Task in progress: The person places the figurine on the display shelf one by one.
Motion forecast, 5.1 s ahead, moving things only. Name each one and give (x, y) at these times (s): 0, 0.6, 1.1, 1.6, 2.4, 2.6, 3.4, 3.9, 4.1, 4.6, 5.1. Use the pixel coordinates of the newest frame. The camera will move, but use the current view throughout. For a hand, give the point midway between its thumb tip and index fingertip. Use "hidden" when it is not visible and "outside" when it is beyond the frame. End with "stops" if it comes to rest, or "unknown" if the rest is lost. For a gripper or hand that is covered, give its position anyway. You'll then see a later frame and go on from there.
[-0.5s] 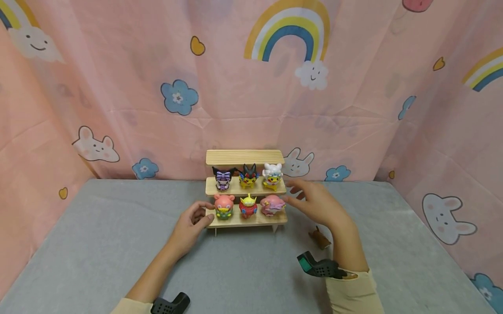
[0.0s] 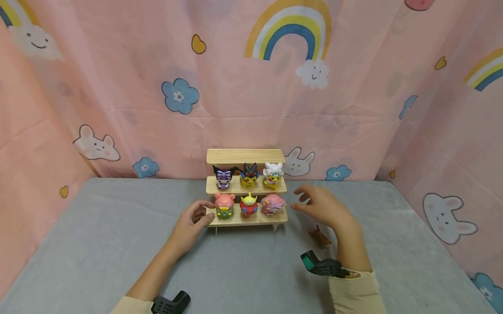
small brown figurine: (319, 236) (319, 236) (322, 239) (312, 217) (307, 206) stops
right hand: (298, 200) (313, 215) (320, 231) (312, 220) (302, 205) (303, 205) (303, 205) (304, 205) (304, 206) (301, 208) (299, 206)

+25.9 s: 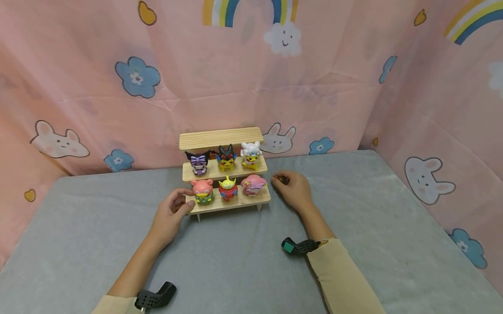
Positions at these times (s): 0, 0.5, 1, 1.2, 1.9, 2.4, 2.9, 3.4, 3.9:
small brown figurine: (284, 180) (283, 180) (286, 179) (284, 179) (279, 175) (285, 162) (285, 152) (248, 128) (238, 125)
right hand: (279, 178) (279, 178) (280, 175) (281, 173) (283, 170) (293, 155) (295, 145) (258, 122) (239, 121)

